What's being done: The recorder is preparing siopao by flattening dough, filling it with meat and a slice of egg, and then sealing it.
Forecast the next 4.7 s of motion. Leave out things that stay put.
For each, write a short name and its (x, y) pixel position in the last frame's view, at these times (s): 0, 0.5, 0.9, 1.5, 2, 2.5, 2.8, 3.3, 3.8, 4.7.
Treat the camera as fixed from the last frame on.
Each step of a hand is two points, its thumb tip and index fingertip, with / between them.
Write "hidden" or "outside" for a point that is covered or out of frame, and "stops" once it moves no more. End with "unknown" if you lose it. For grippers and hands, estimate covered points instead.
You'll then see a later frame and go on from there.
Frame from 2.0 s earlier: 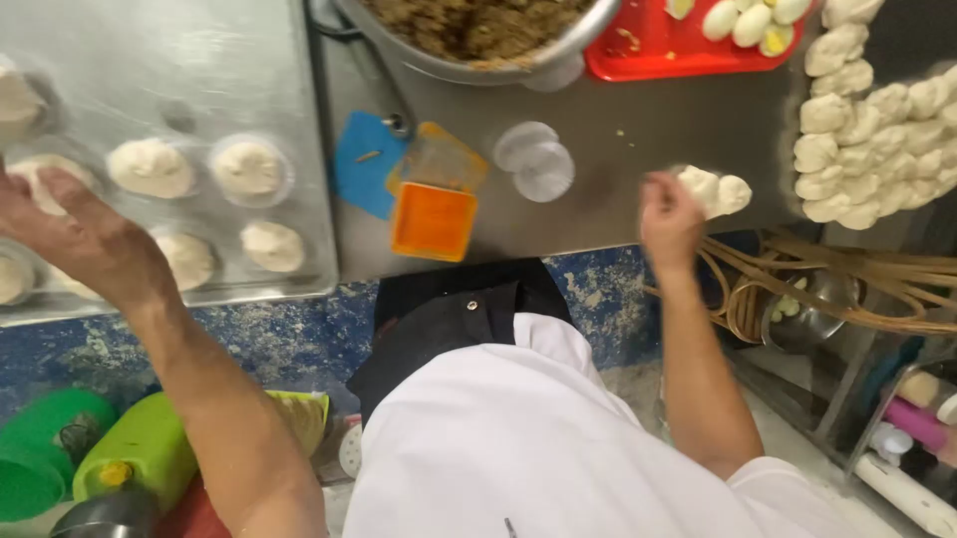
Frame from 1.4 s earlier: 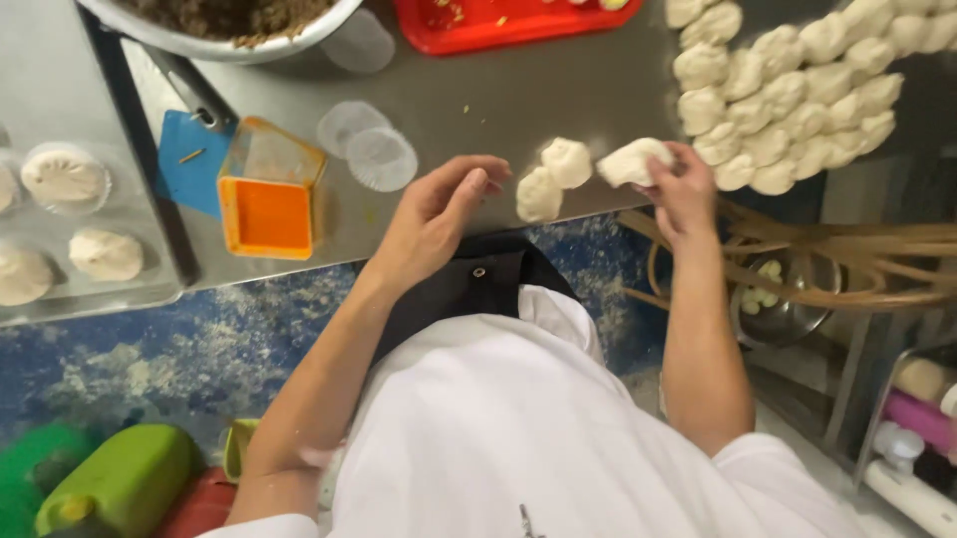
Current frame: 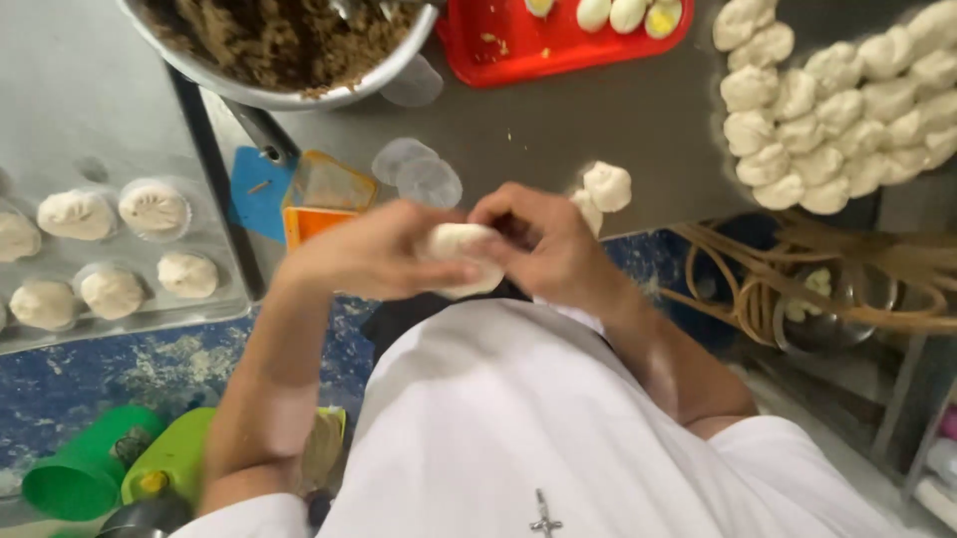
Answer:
white dough piece: (464, 257) (402, 173) (340, 178) (296, 236) (305, 243) (293, 252) (329, 226) (338, 212) (335, 208) (269, 176)
white dough piece: (607, 185) (594, 175) (645, 119) stops
white dough piece: (588, 211) (572, 209) (620, 154) stops
left hand: (461, 257)/(468, 205) (391, 164)/(412, 160) (335, 171)/(355, 151) (291, 225)/(310, 206) (311, 221)/(333, 206) (299, 235)/(322, 214) (321, 213)/(338, 194) (328, 200)/(348, 181) (329, 196)/(347, 178) (279, 169)/(294, 149)
right hand: (486, 237)/(488, 217) (578, 191)/(609, 156) (547, 146)/(556, 112) (435, 156)/(430, 143) (418, 218)/(418, 213) (339, 120)/(312, 91) (515, 123)/(506, 107) (499, 135)/(494, 107) (480, 103)/(480, 99) (321, 31)/(325, 15)

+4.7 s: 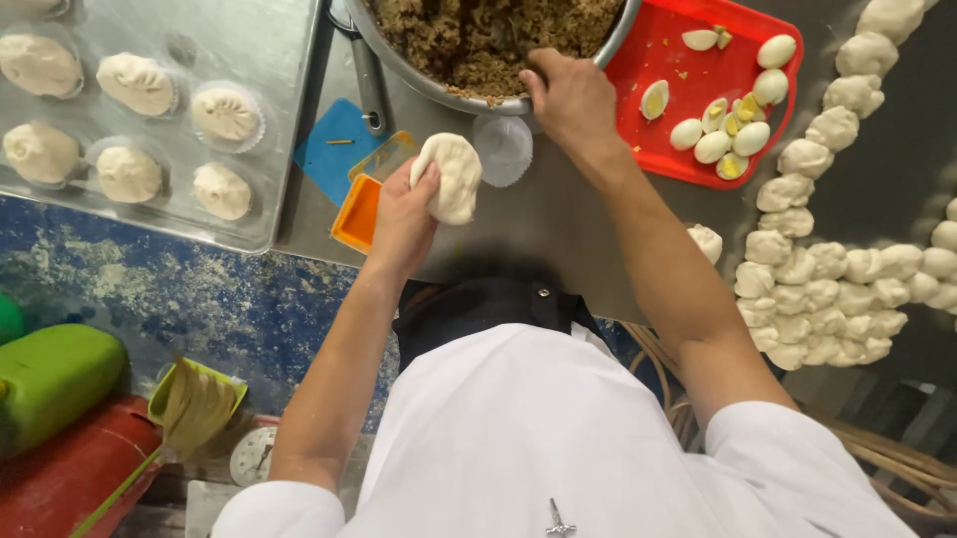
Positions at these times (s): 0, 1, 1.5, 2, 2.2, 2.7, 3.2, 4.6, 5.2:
white dough piece: (449, 176) (415, 142) (470, 103) (454, 53) (432, 89) (491, 94) (500, 77) (531, 154) (547, 159)
metal spoon: hidden hidden (540, 61) (567, 45) (549, 91) (569, 71) (546, 84) (547, 51) (547, 51)
boiled egg slice: (655, 99) (655, 99) (655, 99) (655, 99) (655, 99) (655, 99) (655, 99) (653, 108) (652, 119)
left hand: (436, 166)/(451, 153) (398, 129)/(408, 112) (437, 84)/(464, 74) (432, 28)/(453, 13) (426, 69)/(426, 47) (481, 69)/(491, 60) (505, 62)/(497, 42) (511, 124)/(528, 117) (538, 134)/(550, 119)
right hand: (525, 71)/(533, 60) (518, 67)/(516, 69) (574, 74)/(569, 65) (604, 95)/(597, 65) (558, 106)/(557, 96) (606, 100)/(594, 81) (581, 147)/(580, 100) (648, 107)/(664, 103) (692, 130)/(685, 116)

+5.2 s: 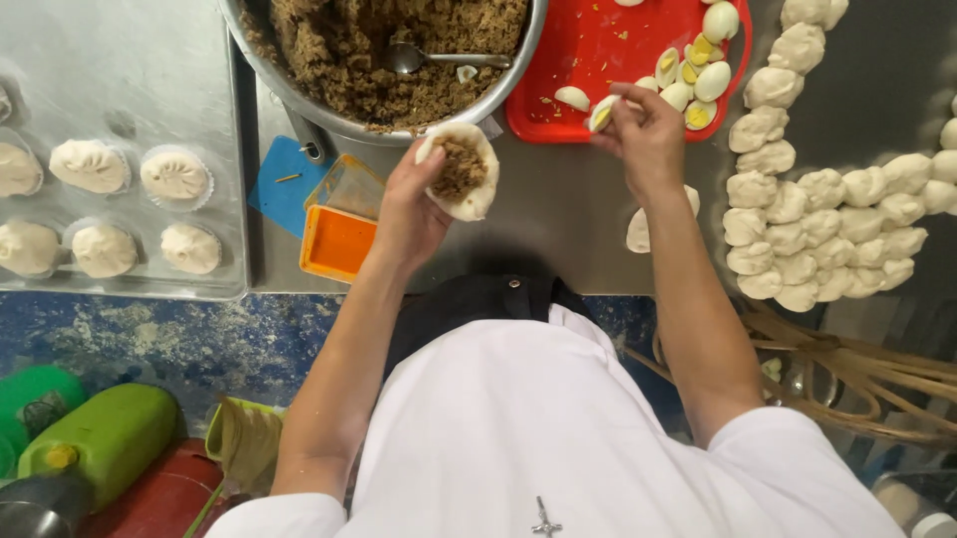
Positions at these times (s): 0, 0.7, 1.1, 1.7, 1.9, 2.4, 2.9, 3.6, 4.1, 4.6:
white dough piece: (459, 170) (494, 175) (501, 189) (493, 163) (501, 165) (523, 184) (533, 211) (531, 183) (534, 188) (524, 200)
boiled egg slice: (604, 112) (496, 171) (504, 188) (493, 163) (505, 168) (530, 188) hidden hidden hidden hidden
left hand: (438, 151)/(456, 130) (495, 175)/(499, 143) (504, 188)/(507, 156) (495, 172)/(482, 128) (505, 177)/(486, 128) (525, 197)/(517, 151) (538, 211)/(545, 174) (508, 205)/(503, 144) (515, 193)/(525, 150) (482, 209)/(498, 141)
right hand: (618, 102)/(610, 89) (521, 186)/(521, 169) (547, 190)/(546, 165) (545, 212)/(549, 176) (534, 211)/(539, 199) (566, 198)/(578, 186) (562, 219)/(569, 191) (549, 201)/(559, 187) (535, 217)/(554, 163) (548, 213)/(547, 191)

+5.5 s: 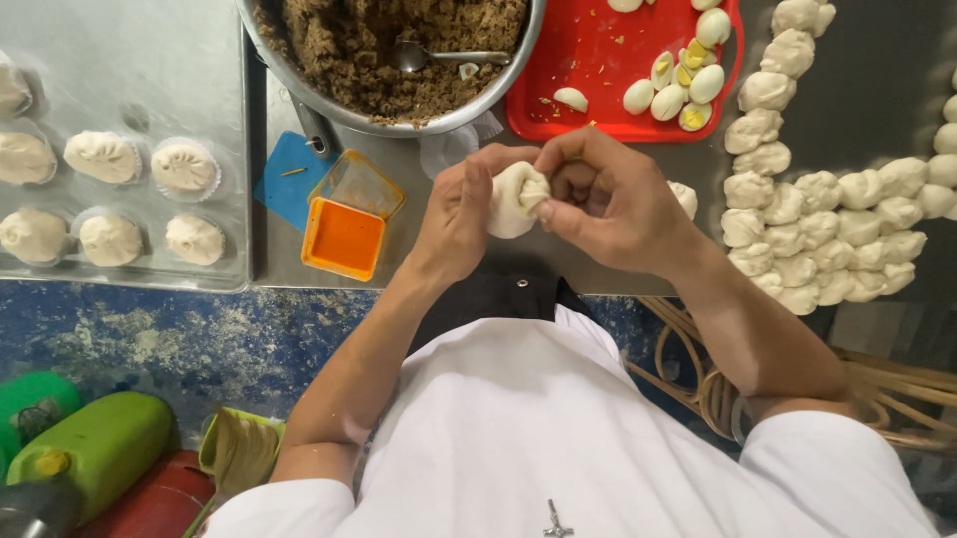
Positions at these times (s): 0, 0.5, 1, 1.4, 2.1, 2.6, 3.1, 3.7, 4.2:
white dough piece: (516, 199) (509, 176) (506, 178) (509, 193) (498, 232) (455, 170) (544, 222) stops
white dough piece: (682, 199) (682, 199) (682, 199) (682, 199) (682, 199) (682, 199) (661, 186) (584, 193) (500, 198)
round translucent paper liner: (447, 154) (447, 154) (447, 154) (447, 154) (447, 154) (446, 163) (545, 220) stops
left hand: (473, 166)/(541, 164) (455, 136)/(518, 134) (464, 148)/(519, 148) (483, 155)/(511, 140) (459, 192)/(479, 185) (392, 196)/(416, 190) (446, 162)/(463, 168) (522, 106)/(588, 105) (459, 120)/(535, 86)
right hand: (540, 210)/(540, 174) (543, 177)/(549, 155) (529, 183)/(536, 157) (522, 206)/(526, 192) (497, 253)/(491, 208) (460, 191)/(454, 154) (627, 186)/(642, 160) (596, 214)/(610, 201) (479, 144)/(534, 42)

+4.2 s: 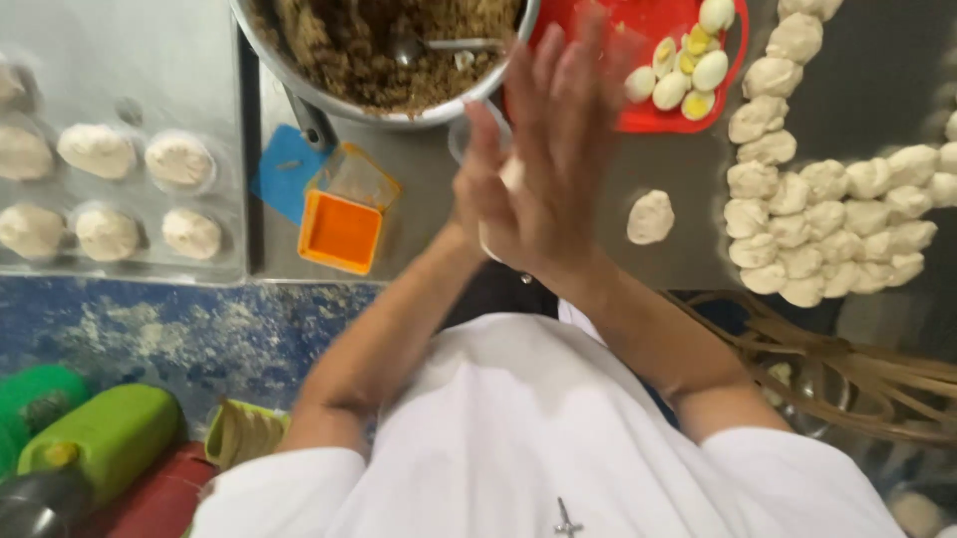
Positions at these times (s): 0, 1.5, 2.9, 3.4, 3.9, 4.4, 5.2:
white dough piece: (502, 202) (360, 215) (347, 61) (301, 124) (356, 83) (349, 76) (447, 135)
metal spoon: (435, 46) hidden (425, 78) (427, 112) (417, 99) (477, 96) (438, 88)
left hand: (461, 122)/(540, 87) (381, 206)/(397, 196) (334, 54)/(369, 39) (332, 136)/(323, 107) (375, 95)/(382, 75) (357, 86)/(357, 62) (462, 162)/(455, 120)
right hand: (482, 147)/(537, 44) outside (475, 127)/(457, 89) (452, 125)/(446, 122) (454, 147)/(434, 109) (511, 115)/(501, 101) (582, 107)/(581, 80)

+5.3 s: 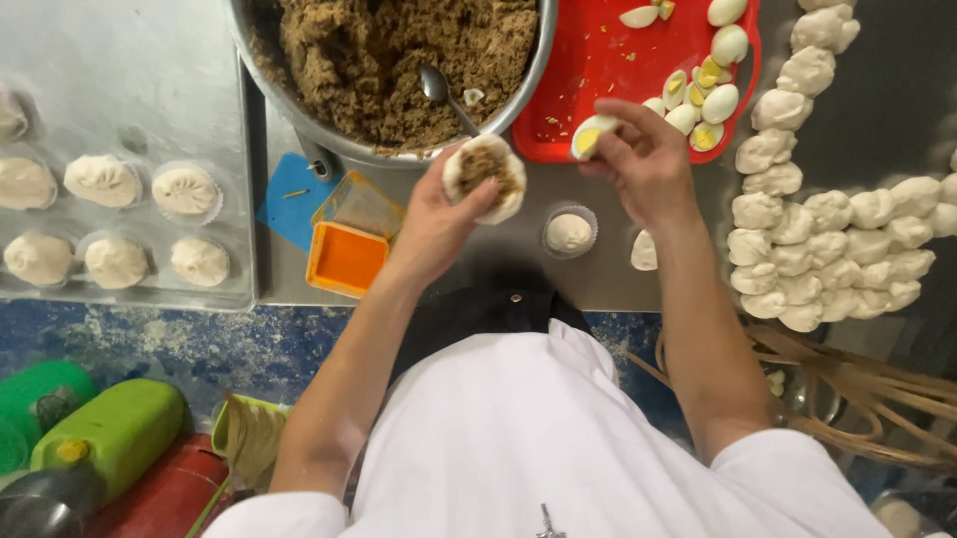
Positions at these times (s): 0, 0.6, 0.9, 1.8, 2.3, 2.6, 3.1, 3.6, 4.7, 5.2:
white dough piece: (484, 178) (490, 200) (487, 219) (485, 195) (498, 216) (502, 229) (507, 236) (497, 231) (463, 250) (473, 266)
boiled egg slice: (591, 136) (495, 200) (491, 224) (492, 207) (498, 208) (506, 221) (509, 228) hidden hidden hidden
left hand: (497, 189)/(488, 146) (500, 206)/(499, 161) (496, 232)/(501, 175) (494, 220)/(470, 162) (499, 225)/(493, 174) (499, 232)/(503, 187) (503, 240)/(522, 194) (495, 246)/(502, 157) (435, 296)/(450, 198) (429, 269)/(491, 217)
right hand: (602, 137)/(598, 102) (526, 227)/(520, 199) (520, 213)/(530, 193) (529, 211)/(531, 184) (533, 229)/(535, 190) (533, 232)/(550, 164) (533, 240)/(538, 190) (514, 258)/(510, 242) (508, 263)/(495, 233) (510, 264)/(503, 254)

